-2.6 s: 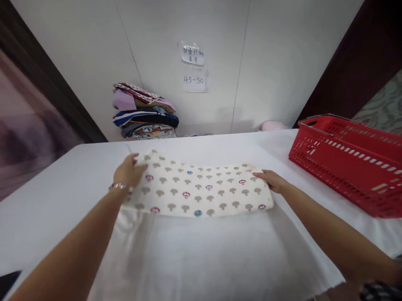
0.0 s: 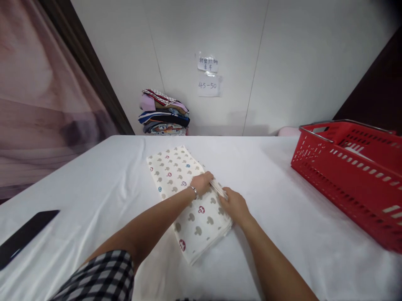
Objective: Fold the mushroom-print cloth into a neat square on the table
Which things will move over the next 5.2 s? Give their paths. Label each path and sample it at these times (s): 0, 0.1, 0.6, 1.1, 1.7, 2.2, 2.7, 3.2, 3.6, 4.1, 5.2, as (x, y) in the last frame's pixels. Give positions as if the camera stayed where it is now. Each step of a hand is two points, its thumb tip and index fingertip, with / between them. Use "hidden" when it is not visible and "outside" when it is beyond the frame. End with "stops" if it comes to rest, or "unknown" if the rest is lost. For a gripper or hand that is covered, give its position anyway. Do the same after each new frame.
left hand: (208, 182)/(213, 180) (208, 182)/(214, 180) (210, 183)/(214, 181) (216, 182)/(218, 182) (201, 174)/(207, 173) (198, 171)/(202, 169) (204, 168)/(204, 166) (202, 168)/(206, 168) (197, 168)/(204, 167) (197, 166)/(200, 163) (187, 161)/(192, 160)
right hand: (221, 197)/(221, 192) (224, 196)/(224, 197) (222, 193)/(223, 196) (227, 194)/(229, 195) (227, 195)/(228, 198) (227, 196)/(228, 198) stops

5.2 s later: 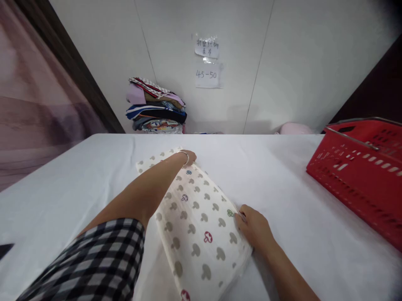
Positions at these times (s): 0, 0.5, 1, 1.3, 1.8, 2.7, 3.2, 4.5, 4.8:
left hand: (186, 166)/(192, 165) (190, 161)/(194, 161) (187, 161)/(193, 159) (186, 159)/(192, 158) (186, 159)/(192, 158) (186, 156)/(189, 155) (185, 154)/(189, 150) (183, 149)/(180, 148) (183, 148)/(181, 141)
right hand: (238, 215)/(242, 220) (238, 215)/(241, 220) (238, 215)/(242, 221) (237, 216)/(241, 221) (237, 215)/(241, 221) (237, 216)/(241, 222) (237, 215)/(237, 215) (237, 216)/(236, 216) (237, 217)/(236, 212)

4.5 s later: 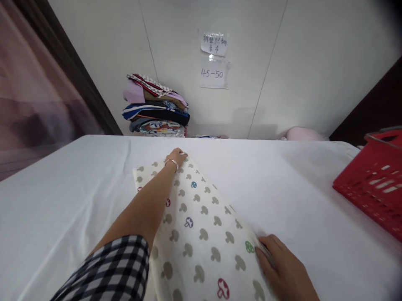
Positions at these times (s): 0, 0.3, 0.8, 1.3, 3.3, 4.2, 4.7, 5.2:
white mushroom-print cloth: (195, 235) (195, 236) (194, 233) (199, 240) (200, 229) (203, 252) (202, 237) (206, 238)
left hand: (186, 155)/(183, 154) (187, 154)/(185, 146) (198, 163)/(189, 155) (202, 264)/(198, 231) (122, 194)/(124, 188) (109, 245)/(105, 251) (127, 199)/(126, 206) (125, 198)/(126, 203)
right hand: (258, 250)/(256, 248) (259, 251)/(255, 242) (259, 247)/(252, 236) (263, 246)/(254, 235) unknown

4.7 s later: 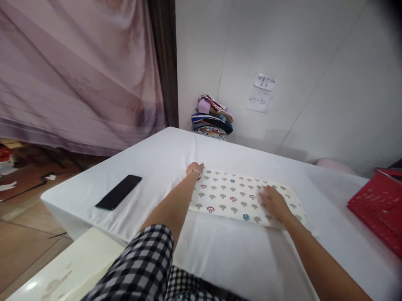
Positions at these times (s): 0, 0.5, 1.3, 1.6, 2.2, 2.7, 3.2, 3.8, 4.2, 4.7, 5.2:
left hand: (203, 164)/(199, 169) (202, 164)/(198, 167) (202, 164)/(197, 165) (202, 163)/(197, 164) (201, 164)/(196, 165) (201, 164)/(196, 165) (201, 164)/(196, 165) (201, 164)/(196, 166) (202, 164)/(197, 165) (212, 165)/(206, 163) (219, 174)/(213, 167)
right hand: (262, 194)/(262, 188) (258, 184)/(260, 179) (257, 182)/(259, 177) (265, 182)/(268, 176) (283, 183)/(281, 185) (283, 180)/(283, 186) (282, 181)/(286, 182) (272, 184)/(277, 179) (275, 184)/(280, 180) (243, 182)/(246, 174) (271, 188)/(276, 182)

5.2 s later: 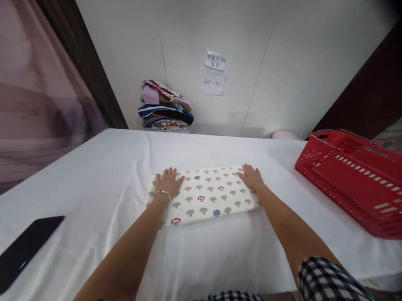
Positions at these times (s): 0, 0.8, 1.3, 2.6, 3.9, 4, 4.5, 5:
white mushroom-print cloth: (207, 194) (207, 194) (211, 199) (245, 186) (251, 187) (247, 185) (245, 187) (236, 190)
left hand: (183, 177)/(176, 169) (164, 196)/(157, 187) (155, 197)/(153, 200) (270, 179)/(266, 184) (225, 207)/(231, 193) (224, 208)/(230, 193) (211, 196)/(214, 182) (238, 212)/(236, 205)
right hand: (238, 173)/(242, 166) (235, 191)/(235, 183) (219, 197)/(220, 185) (276, 178)/(254, 178) unknown

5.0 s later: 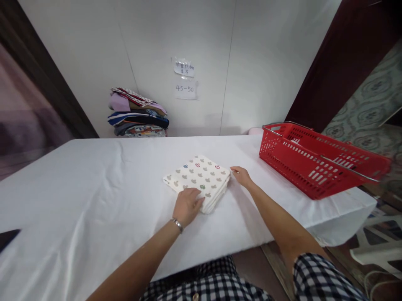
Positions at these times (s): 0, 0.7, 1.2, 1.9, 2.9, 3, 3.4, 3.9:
white mushroom-print cloth: (199, 180) (199, 180) (196, 179) (187, 181) (186, 182) (186, 182) (187, 183) (192, 187)
left hand: (201, 198)/(201, 193) (209, 201)/(209, 200) (183, 204)/(190, 199) (187, 205)/(192, 200) (197, 192)/(196, 183) stops
right hand: (234, 172)/(229, 169) (230, 176)/(229, 176) (221, 186)/(220, 187) (209, 194)/(207, 191) (214, 170)/(214, 162) (214, 169)/(214, 162) stops

